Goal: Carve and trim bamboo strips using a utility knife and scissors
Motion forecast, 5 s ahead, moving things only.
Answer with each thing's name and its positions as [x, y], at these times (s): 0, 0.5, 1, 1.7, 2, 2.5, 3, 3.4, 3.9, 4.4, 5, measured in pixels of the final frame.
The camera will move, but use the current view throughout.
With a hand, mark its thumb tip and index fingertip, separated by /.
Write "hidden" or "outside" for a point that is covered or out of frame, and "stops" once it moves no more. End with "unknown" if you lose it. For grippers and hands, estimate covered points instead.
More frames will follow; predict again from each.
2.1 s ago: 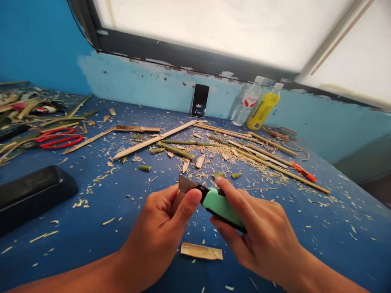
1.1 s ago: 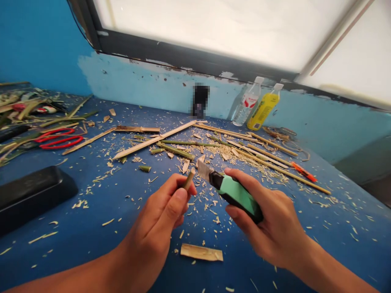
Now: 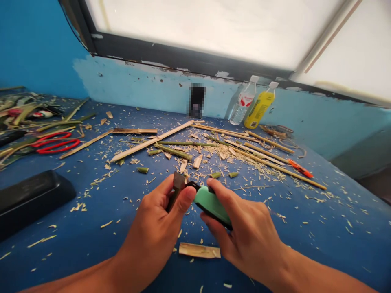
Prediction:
green and black utility knife: [209, 202] [206, 205] [210, 206] [206, 201] [209, 207] [210, 205] [213, 212] [209, 205] [206, 200] [209, 207] [212, 208]
green-backed split bamboo strip: [173, 199] [171, 201] [176, 202] [173, 194] [175, 203] [175, 205] [172, 210] [173, 203] [174, 193] [172, 205] [179, 198]
left hand: [194, 187]/[185, 205] [192, 191]/[181, 208] [197, 192]/[184, 215] [191, 185]/[181, 204] [194, 191]/[189, 205] [194, 196]/[185, 211] [195, 204]/[186, 210] [193, 192]/[183, 213] [194, 182]/[182, 206] [196, 194]/[187, 213] [196, 188]/[186, 218]
right hand: [210, 215]/[207, 184] [209, 219]/[203, 188] [213, 221]/[207, 187] [198, 217]/[195, 181] [210, 224]/[202, 186] [212, 225]/[206, 189] [213, 234]/[206, 194] [210, 227]/[207, 189] [204, 214]/[204, 186] [209, 227]/[203, 190] [208, 218]/[207, 190]

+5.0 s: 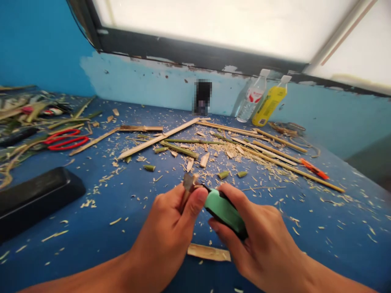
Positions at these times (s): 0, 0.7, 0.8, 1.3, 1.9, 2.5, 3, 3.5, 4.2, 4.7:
green and black utility knife: [220, 208] [234, 186] [228, 194] [221, 205] [219, 207] [224, 206] [221, 212] [252, 172] [222, 213] [220, 213]
green-backed split bamboo strip: [186, 197] [178, 182] [180, 190] [180, 201] [181, 200] [178, 198] [185, 205] [179, 197] [180, 209] [181, 208]
left hand: [204, 187]/[193, 218] [191, 180]/[187, 202] [193, 185]/[190, 206] [204, 198]/[192, 208] [203, 189]/[188, 211] [214, 204]/[188, 216] [209, 199]/[193, 224] [205, 193]/[175, 216] [214, 212]/[195, 224] [207, 202]/[193, 227]
right hand: [215, 219]/[214, 189] [232, 200]/[225, 170] [230, 209]/[222, 175] [223, 219]/[215, 186] [216, 217]/[214, 191] [222, 221]/[215, 188] [220, 224]/[215, 190] [237, 187]/[243, 162] [220, 230]/[212, 193] [219, 232]/[213, 196]

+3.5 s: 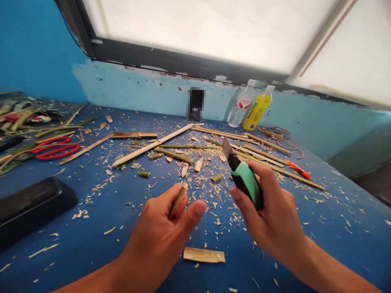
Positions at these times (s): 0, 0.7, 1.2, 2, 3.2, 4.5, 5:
green and black utility knife: [243, 176] [217, 216] [216, 215] [216, 207] [215, 217] [215, 217] [213, 213]
green-backed split bamboo strip: [177, 202] [178, 213] [179, 213] [177, 214] [180, 217] [180, 218] [182, 211]
left hand: [201, 197]/[173, 221] [210, 215]/[192, 228] [203, 205]/[191, 231] [208, 190]/[195, 206] [203, 212]/[190, 239] [203, 207]/[196, 236] [204, 198]/[191, 235]
right hand: [231, 190]/[235, 167] [216, 233]/[208, 197] [215, 234]/[209, 199] [215, 225]/[209, 195] [215, 237]/[206, 201] [212, 238]/[205, 207] [212, 227]/[208, 198]

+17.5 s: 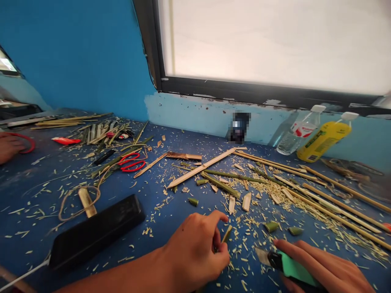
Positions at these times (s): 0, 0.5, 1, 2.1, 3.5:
green and black utility knife: hidden hidden hidden [296, 244] [271, 266]
green-backed split bamboo strip: [225, 238] [210, 238] [197, 210] [198, 222] [233, 248]
left hand: [224, 250]/[231, 227] [218, 211]/[220, 206] [203, 188]/[204, 194] [207, 198]/[211, 208] [258, 251]/[256, 272]

